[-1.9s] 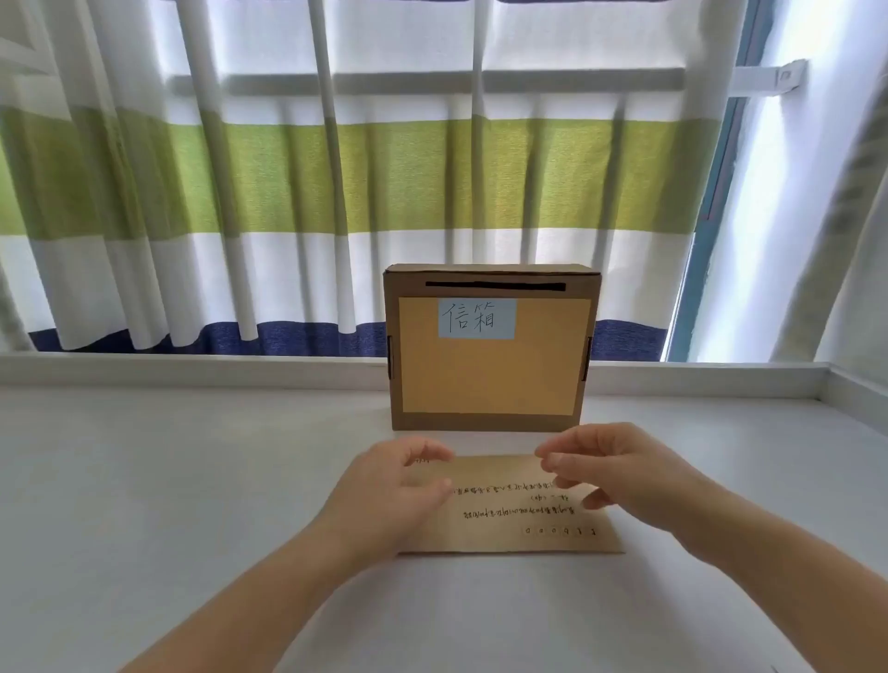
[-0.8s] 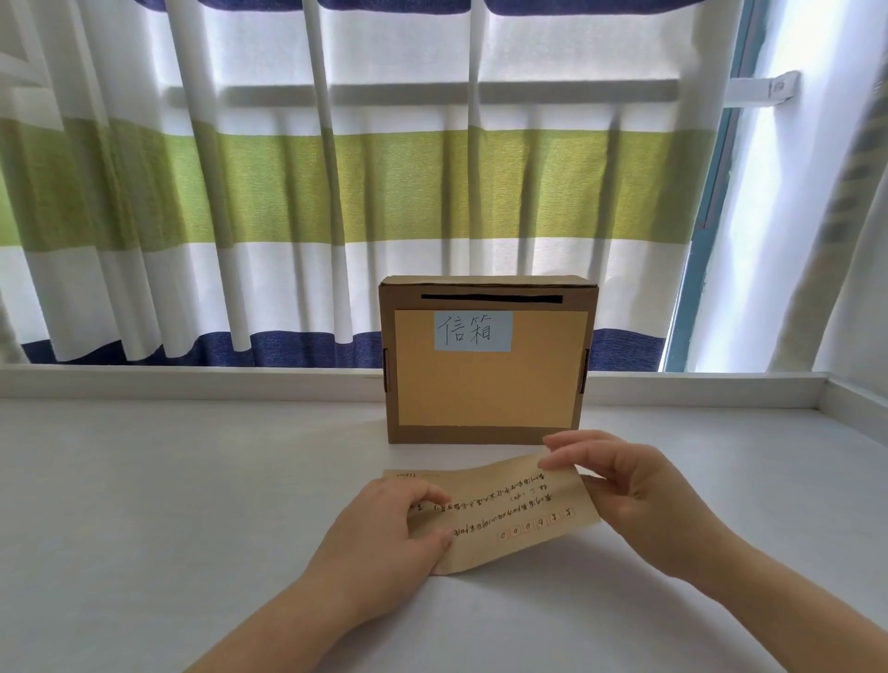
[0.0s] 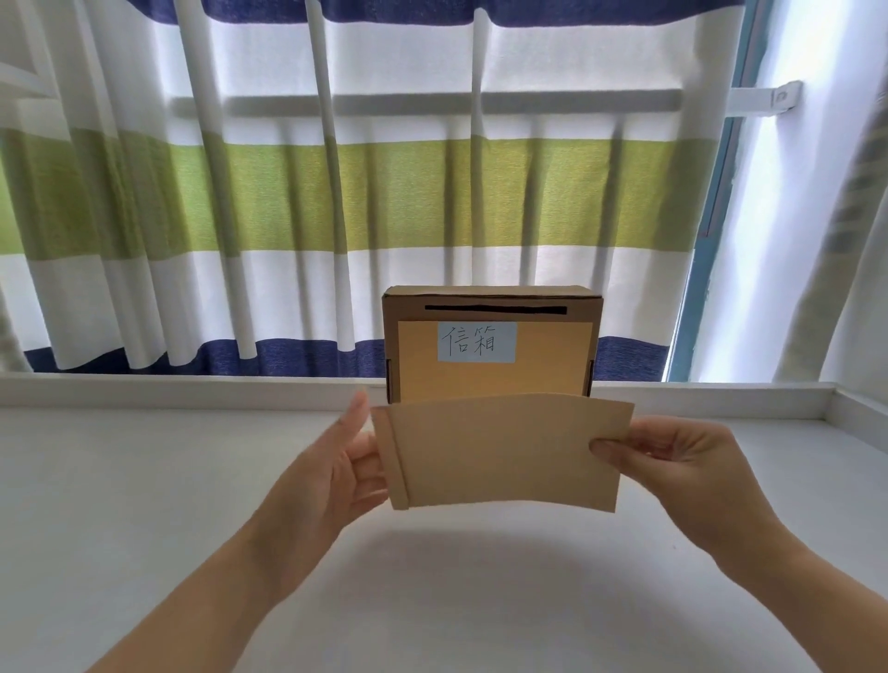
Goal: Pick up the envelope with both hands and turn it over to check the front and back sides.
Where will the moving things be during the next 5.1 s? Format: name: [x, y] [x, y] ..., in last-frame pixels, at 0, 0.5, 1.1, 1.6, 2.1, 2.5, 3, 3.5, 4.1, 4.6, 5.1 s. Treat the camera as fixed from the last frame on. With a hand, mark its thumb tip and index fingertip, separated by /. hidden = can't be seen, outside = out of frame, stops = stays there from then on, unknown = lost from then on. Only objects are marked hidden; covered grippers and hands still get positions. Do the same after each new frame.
brown paper envelope: [502, 452] [507, 462] [508, 458] [508, 476] [495, 420] [560, 408] [536, 443] [497, 463] [515, 480] [517, 480] [510, 491]
left hand: [373, 404]/[436, 434] [411, 478]/[424, 470] [396, 454]/[411, 443] [390, 459]/[408, 451] [415, 432]/[420, 415] [530, 428]/[522, 438] [612, 586]/[592, 481] [392, 433]/[415, 426] [421, 477]/[436, 477] [416, 460]/[427, 464] [489, 394]/[496, 420]
right hand: [588, 449]/[585, 433] [593, 456]/[586, 440] [610, 475]/[611, 468] [624, 498]/[633, 508] [615, 429]/[595, 409] [580, 441]/[510, 468] [564, 450]/[542, 505] [605, 477]/[571, 496] [614, 483]/[601, 490] [600, 430]/[576, 433] [542, 403]/[537, 401]

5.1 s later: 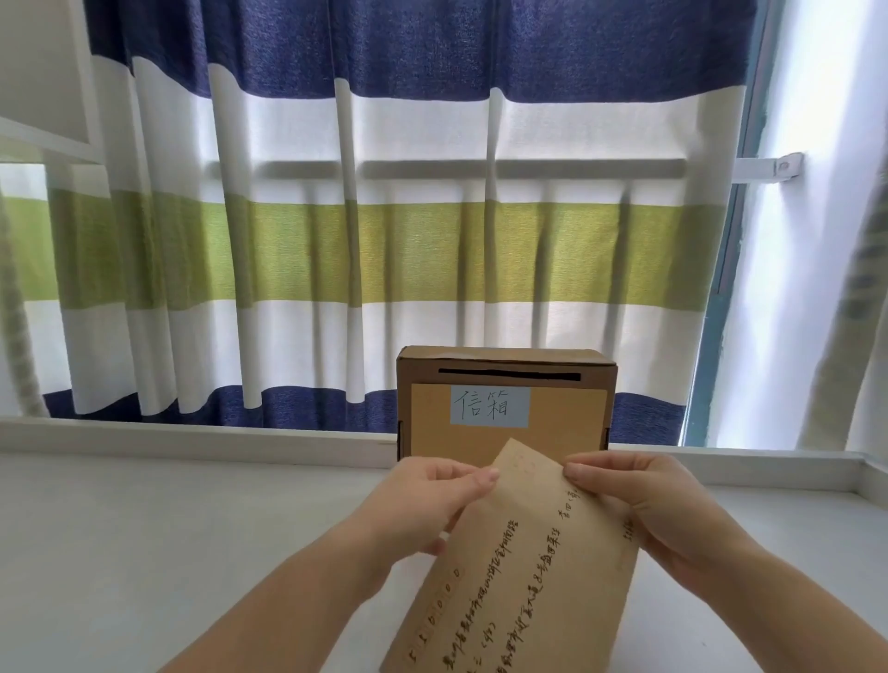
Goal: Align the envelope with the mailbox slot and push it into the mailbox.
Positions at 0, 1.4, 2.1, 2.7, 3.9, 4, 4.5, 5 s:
brown paper envelope: [524, 576] [531, 482] [545, 456] [549, 443] [524, 434] [525, 434] [528, 423] [526, 407]
left hand: [503, 468]/[510, 494] [478, 410]/[497, 424] [475, 398]/[495, 417] [478, 384]/[506, 422] [497, 448]/[517, 464] [496, 448]/[516, 464] [498, 449]/[519, 473] [494, 413]/[514, 438]
right hand: [557, 478]/[552, 475] [602, 451]/[572, 457] [607, 451]/[586, 420] [606, 463]/[581, 415] [593, 468]/[583, 467] [595, 467]/[585, 466] [600, 451]/[587, 448] [602, 433]/[582, 434]

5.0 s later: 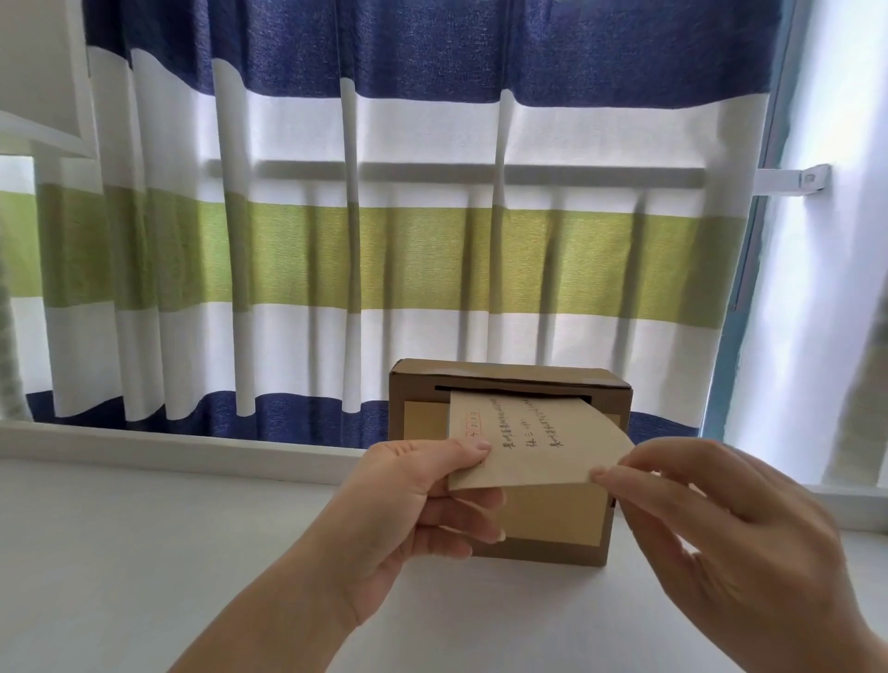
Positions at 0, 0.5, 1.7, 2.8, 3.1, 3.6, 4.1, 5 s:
brown paper envelope: [530, 437] [531, 427] [531, 402] stops
left hand: [493, 443]/[515, 474] [487, 421]/[512, 448] [513, 429]/[515, 395] [485, 416]/[498, 407] [486, 411]/[498, 404] [481, 411]/[493, 404] [481, 403]/[490, 396] [475, 402]/[484, 416]
right hand: [618, 472]/[594, 471] [619, 449]/[595, 452] [620, 409]/[589, 411] [602, 412]/[592, 412] [604, 411]/[590, 413] [598, 417]/[592, 418] [590, 411]/[596, 414] [602, 417]/[594, 411]

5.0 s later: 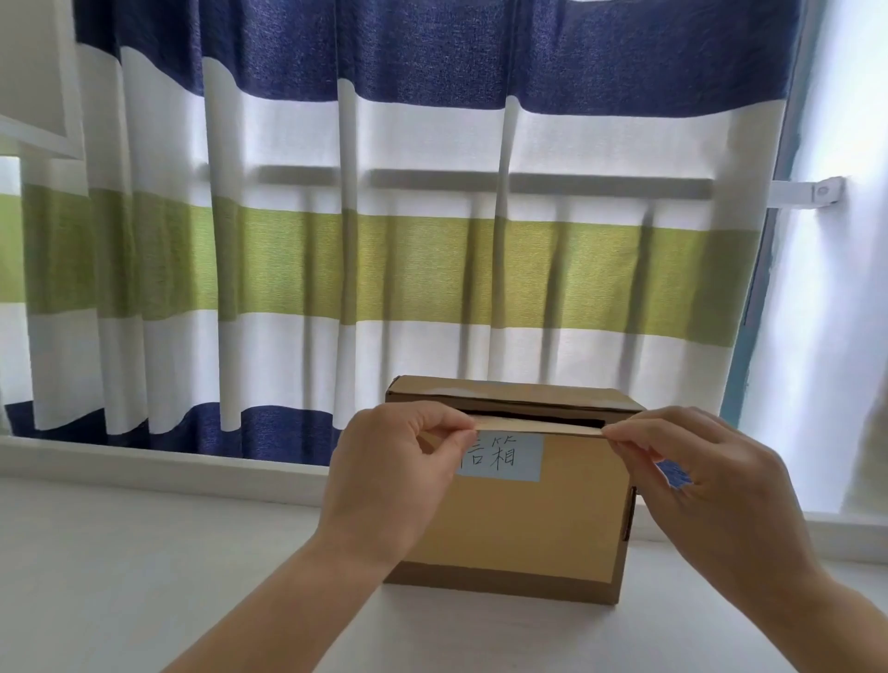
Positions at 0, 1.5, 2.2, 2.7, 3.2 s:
brown paper envelope: [538, 426] [533, 418] [530, 418] [523, 413] hidden
left hand: [478, 426]/[489, 445] [481, 407]/[483, 427] [445, 471]/[450, 465] [414, 454]/[442, 384] [395, 522]/[432, 438]
right hand: [618, 447]/[609, 439] [605, 443]/[591, 433] [604, 456]/[596, 432] [606, 464]/[590, 435] [615, 477]/[589, 449]

